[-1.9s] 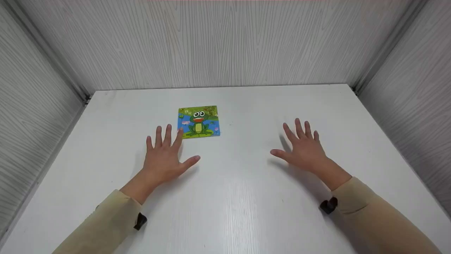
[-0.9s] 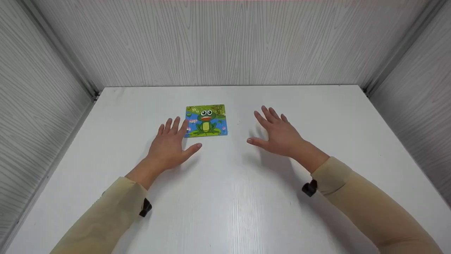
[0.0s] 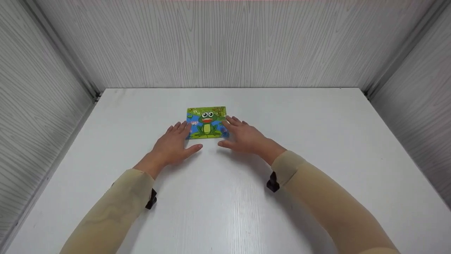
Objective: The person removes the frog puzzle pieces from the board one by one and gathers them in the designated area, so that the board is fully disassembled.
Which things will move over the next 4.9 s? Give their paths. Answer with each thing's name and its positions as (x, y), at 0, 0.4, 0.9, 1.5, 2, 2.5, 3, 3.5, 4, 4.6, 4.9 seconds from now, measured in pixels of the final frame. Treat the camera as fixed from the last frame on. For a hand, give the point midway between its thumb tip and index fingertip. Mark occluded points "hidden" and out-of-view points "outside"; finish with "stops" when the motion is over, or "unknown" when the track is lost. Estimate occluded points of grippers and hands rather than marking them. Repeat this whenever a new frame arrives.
frog puzzle board: (207, 123) (207, 123) (208, 123) (213, 127) (219, 132) (223, 136) (229, 142) (236, 149) (243, 160) (248, 169) (249, 170)
right hand: (217, 129) (215, 134) (215, 136) (221, 142) unknown

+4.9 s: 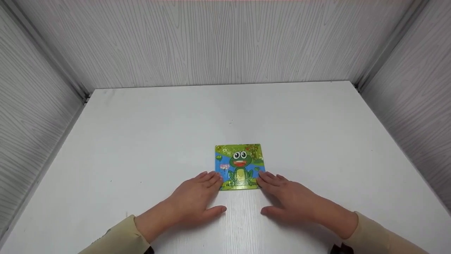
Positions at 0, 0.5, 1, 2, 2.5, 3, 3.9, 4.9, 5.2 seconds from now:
left hand: (222, 189) (222, 185) (223, 177) (222, 170) unknown

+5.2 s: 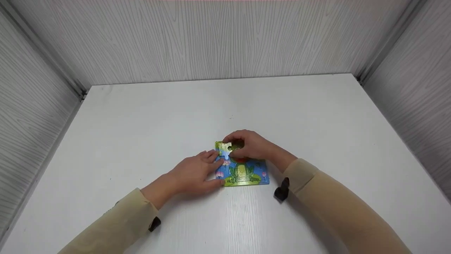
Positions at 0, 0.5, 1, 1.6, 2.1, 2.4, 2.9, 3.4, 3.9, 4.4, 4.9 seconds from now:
green and blue corner puzzle piece: (225, 148) (225, 144) (257, 125) (270, 121) (267, 125) stops
right hand: (223, 146) (225, 140) (256, 121) (270, 116) (268, 120) (267, 120) (267, 121) (267, 121) (264, 119) (248, 128) (238, 140)

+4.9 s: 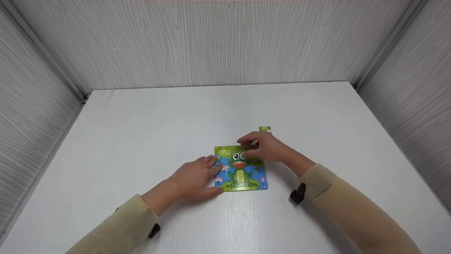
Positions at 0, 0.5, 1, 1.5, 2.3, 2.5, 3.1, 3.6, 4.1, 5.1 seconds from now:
right hand: (237, 145) (234, 149) (234, 150) (230, 153) (230, 154) (230, 151) (232, 151) stops

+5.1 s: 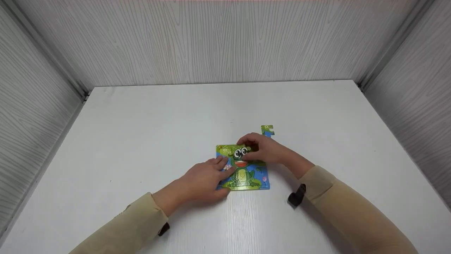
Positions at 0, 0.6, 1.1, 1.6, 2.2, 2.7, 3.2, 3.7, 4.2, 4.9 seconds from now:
frog eyes puzzle piece: (240, 152) (246, 139) (257, 129) (276, 125) (286, 125) (287, 127) stops
right hand: (236, 148) (243, 135) (255, 126) (272, 120) (284, 121) (285, 123) (285, 125) (284, 126) (284, 125) (284, 120)

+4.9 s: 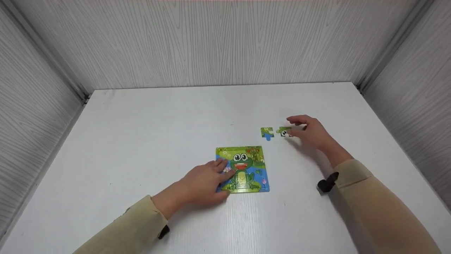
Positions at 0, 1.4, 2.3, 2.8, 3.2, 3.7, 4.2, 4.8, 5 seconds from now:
left hand: (230, 177) (231, 176) (243, 177) stops
right hand: (284, 122) (246, 155) (246, 157) (247, 157) (247, 158) (247, 158) (247, 158) (246, 157) (245, 152)

